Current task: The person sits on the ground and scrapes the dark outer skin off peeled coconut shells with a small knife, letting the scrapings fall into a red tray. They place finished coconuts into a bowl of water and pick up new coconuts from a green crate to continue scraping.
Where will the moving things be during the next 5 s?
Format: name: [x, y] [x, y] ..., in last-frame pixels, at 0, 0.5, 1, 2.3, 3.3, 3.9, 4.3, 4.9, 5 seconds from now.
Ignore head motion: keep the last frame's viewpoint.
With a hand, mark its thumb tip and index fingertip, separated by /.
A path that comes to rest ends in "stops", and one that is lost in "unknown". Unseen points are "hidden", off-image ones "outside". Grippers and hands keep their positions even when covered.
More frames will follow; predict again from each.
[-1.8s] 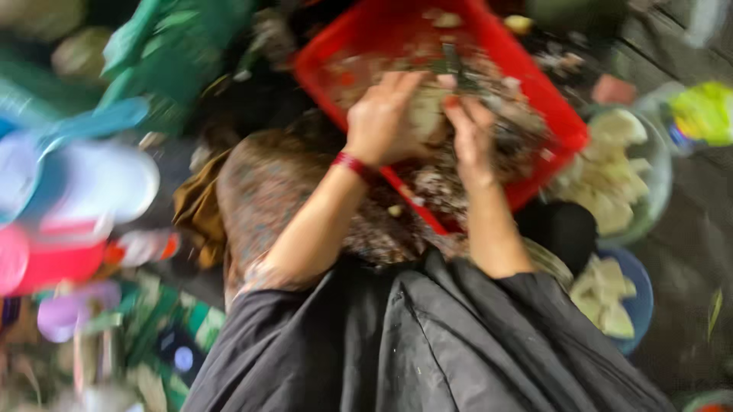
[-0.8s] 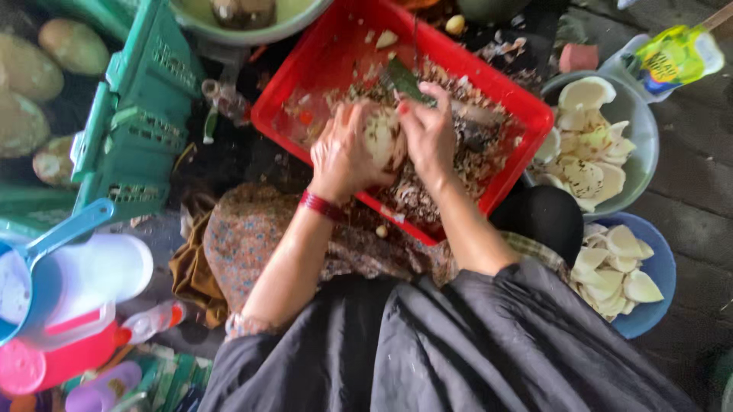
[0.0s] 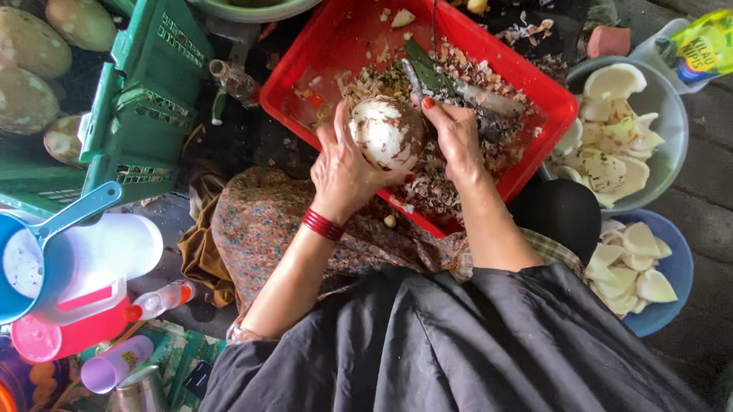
peeled white coconut: [385, 133] [383, 127] [388, 127] [395, 118] [391, 127] [385, 123] [384, 116] [390, 125] [388, 127]
small peeling knife with dark handle: [413, 82] [415, 82] [416, 82] [389, 123] [421, 77] [418, 72] [416, 68] [427, 82] [426, 84]
left hand: [407, 175]/[347, 95] [410, 149]/[383, 86] [411, 151]/[383, 90] [413, 131]/[386, 76] [400, 172]/[375, 90] [410, 145]/[389, 80] [408, 170]/[364, 91] [405, 158]/[379, 86] [400, 157]/[376, 80]
right hand: [426, 100]/[420, 114] [413, 117]/[407, 101] [420, 106]/[408, 107] [420, 122]/[421, 104] [431, 105]/[417, 104] [403, 114]/[401, 98] [429, 100]/[415, 88] [430, 114]/[417, 102] [433, 112]/[421, 100]

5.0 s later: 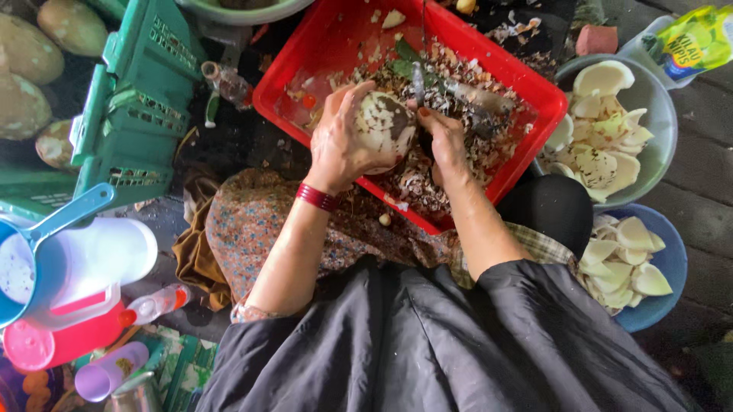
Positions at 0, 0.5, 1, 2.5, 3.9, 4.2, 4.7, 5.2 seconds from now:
small peeling knife with dark handle: [418, 85] [409, 77] [398, 67] [417, 90] hidden [413, 77] [418, 79] [411, 80]
left hand: [394, 157]/[368, 81] [391, 134]/[369, 79] [401, 139]/[371, 83] [395, 142]/[368, 87] [400, 144]/[375, 89] [385, 157]/[358, 89] [394, 159]/[376, 88] [399, 174]/[371, 88]
right hand: [425, 112]/[413, 101] [382, 120]/[379, 98] [404, 105]/[408, 82] [407, 109]/[404, 101] [396, 112]/[395, 109] [421, 103]/[408, 98] [424, 101]/[413, 95] [415, 104]/[406, 94]

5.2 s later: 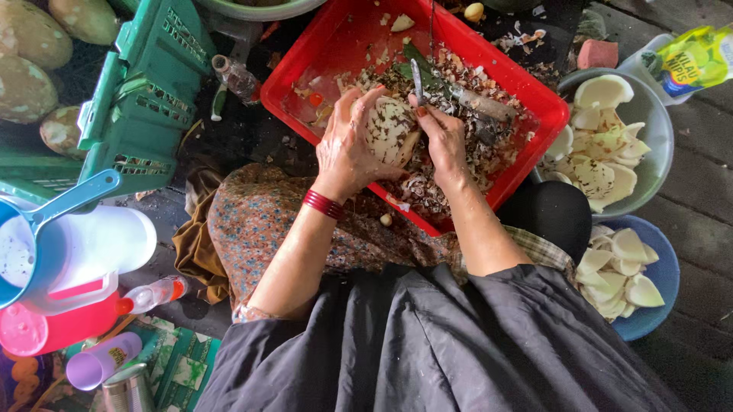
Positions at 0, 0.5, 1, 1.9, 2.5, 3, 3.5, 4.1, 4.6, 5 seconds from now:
small peeling knife with dark handle: [417, 84] [424, 76] [356, 118] [428, 91] [422, 75] [413, 79] [410, 86] [407, 87] [396, 78] [428, 72]
left hand: [401, 175]/[378, 89] [401, 158]/[373, 88] [404, 136]/[375, 85] [406, 147]/[370, 89] [403, 168]/[374, 95] [403, 165]/[365, 84] [393, 171]/[374, 86] [393, 169]/[366, 84] [402, 153]/[386, 94] [406, 139]/[345, 83]
right hand: [419, 106]/[411, 97] [421, 106]/[411, 103] [396, 118]/[396, 112] [420, 101]/[416, 91] [431, 104]/[423, 112] [424, 109]/[416, 106] [425, 116]/[419, 117] [428, 115]/[417, 116] [394, 104]/[393, 103] [436, 100]/[427, 92]

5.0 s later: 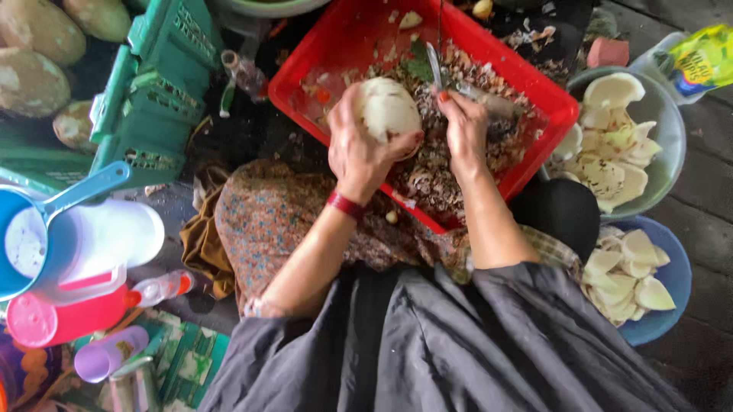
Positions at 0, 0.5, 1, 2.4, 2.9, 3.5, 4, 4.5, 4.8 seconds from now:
peeled white coconut: [387, 116] [397, 127] [394, 123] [388, 124] [389, 130] [387, 119] [396, 128] [394, 108] [388, 118]
small peeling knife with dark handle: [435, 69] [428, 72] [419, 91] [421, 69] [412, 74] [392, 100] [427, 70] [361, 97] [433, 66]
left hand: [413, 135]/[352, 79] [405, 167]/[376, 91] [411, 150]/[386, 89] [415, 159]/[377, 100] [407, 159]/[381, 82] [412, 140]/[382, 82] [412, 163]/[403, 106] [410, 130]/[381, 76] [388, 159]/[395, 99]
right hand: [443, 97]/[434, 89] [440, 98]/[426, 91] [415, 113]/[412, 115] [433, 109]/[420, 103] [426, 106]/[414, 108] [405, 114]/[401, 97] [431, 106]/[413, 99] [391, 122]/[392, 109] [445, 102]/[433, 96]

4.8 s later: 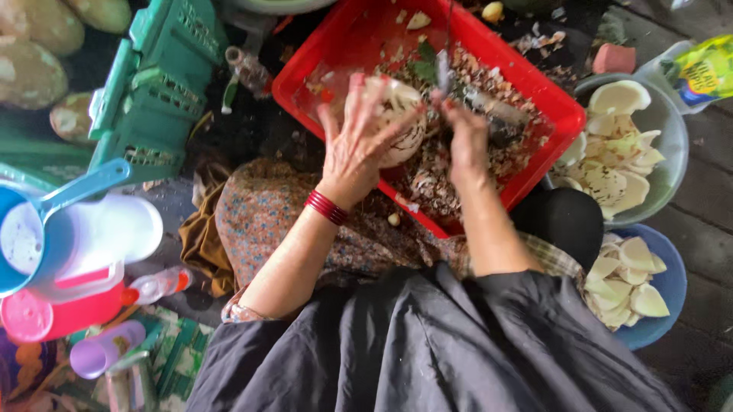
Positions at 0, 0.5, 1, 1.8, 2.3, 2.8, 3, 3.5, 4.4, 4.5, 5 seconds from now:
peeled white coconut: [393, 121] [393, 120] [390, 110] [399, 133] [386, 117] [365, 108] [402, 110] [437, 99] [403, 73] [347, 34] outside
small peeling knife with dark handle: [443, 76] [443, 165] stops
broken piece of white coconut flesh: hidden hidden hidden hidden [443, 122] [473, 151] [502, 165] [502, 165] [502, 165] [502, 165] hidden
cup-shaped coconut piece: hidden hidden hidden hidden [379, 154] [370, 135] [366, 127] stops
small pale coconut sprout ball: hidden hidden hidden hidden [382, 120] [366, 116] [396, 122] [404, 148] [390, 169] stops
left hand: [392, 162]/[401, 103] [399, 169]/[369, 87] [398, 141]/[365, 81] [369, 129]/[376, 94] [357, 101]/[378, 77] [348, 91]/[359, 63] [375, 80]/[371, 69] [435, 127]/[443, 59] [373, 86]/[366, 31] [319, 43]/outside outside
right hand: [450, 107]/[438, 100] [422, 129]/[430, 88] [411, 125]/[430, 91] [425, 131]/[424, 103] [448, 119]/[443, 99] [451, 127]/[470, 82] [424, 102]/[409, 76] [496, 95]/[464, 50] [418, 81]/[421, 37] [414, 31]/outside outside

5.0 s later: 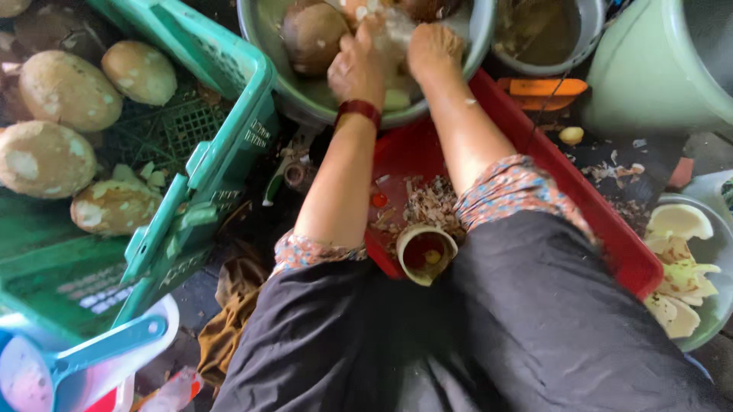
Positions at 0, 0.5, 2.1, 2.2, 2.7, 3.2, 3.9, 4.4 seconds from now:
peeled white coconut: [389, 51] [378, 57] [389, 153] [388, 159] [406, 168] [391, 152] [618, 286] [675, 256]
broken piece of white coconut flesh: hidden hidden [560, 210] [512, 148] [382, 58] [436, 102] [661, 298] [689, 257]
left hand: [369, 43]/[366, 16] [339, 47]/[333, 26] [397, 171]/[387, 139] [394, 173]/[380, 140] [409, 189]/[376, 161] [383, 164]/[365, 145] [492, 258]/[484, 208] [378, 181]/[369, 158]
right hand: [418, 40]/[420, 38] [402, 30]/[407, 12] [574, 196]/[583, 184] [525, 130]/[550, 102] [378, 69]/[392, 24] [461, 74]/[476, 63] [638, 299]/[628, 269] [713, 247]/[708, 227]

